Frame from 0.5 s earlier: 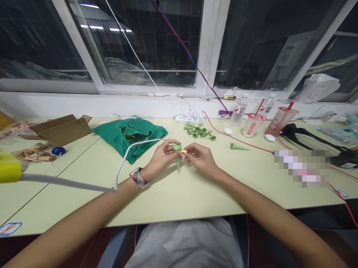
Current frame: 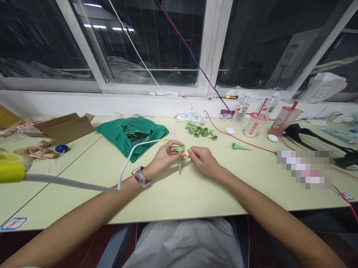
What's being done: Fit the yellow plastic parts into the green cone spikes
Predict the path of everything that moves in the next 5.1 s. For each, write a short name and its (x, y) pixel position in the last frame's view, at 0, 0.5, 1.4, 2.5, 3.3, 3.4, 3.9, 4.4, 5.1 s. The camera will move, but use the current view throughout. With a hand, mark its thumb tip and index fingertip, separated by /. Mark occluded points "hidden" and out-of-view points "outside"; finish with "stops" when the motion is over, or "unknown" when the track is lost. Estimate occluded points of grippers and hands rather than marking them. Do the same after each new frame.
green cone spike: (180, 155) (180, 155) (181, 154) (183, 151) (183, 156) (183, 157) (186, 150) (201, 121) hidden
left hand: (186, 153)/(183, 146) (187, 155)/(184, 148) (188, 156)/(185, 148) (186, 155)/(185, 147) (185, 154)/(187, 146) (186, 155)/(187, 146) (188, 156)/(187, 143) (180, 149)/(179, 140) (176, 150)/(179, 145)
right hand: (189, 152)/(191, 159) (189, 153)/(192, 161) (187, 151)/(193, 160) (186, 148)/(192, 158) (187, 155)/(188, 159) (186, 156)/(189, 159) (189, 153)/(189, 150) (199, 127)/(199, 122) (222, 131)/(220, 129)

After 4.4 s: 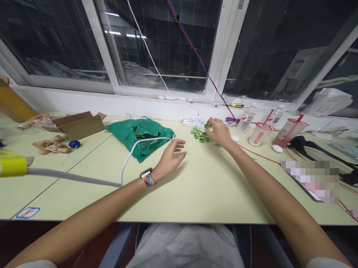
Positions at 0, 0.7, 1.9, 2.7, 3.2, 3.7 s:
green cone spike: (244, 154) (244, 154) (172, 142) (163, 136) (176, 145) (179, 147)
small yellow plastic part: (176, 144) (176, 144) (176, 144) (168, 144) (180, 145) (184, 146)
left hand: (187, 153)/(186, 143) (183, 153)/(185, 148) (175, 140)/(173, 132) (164, 135)/(164, 127) (174, 144)/(175, 136) (177, 145)/(177, 138)
right hand: (205, 132)/(205, 128) (227, 138)/(225, 135) (182, 143)/(178, 141) (172, 147)/(169, 148) (181, 146)/(180, 145) (185, 146)/(183, 146)

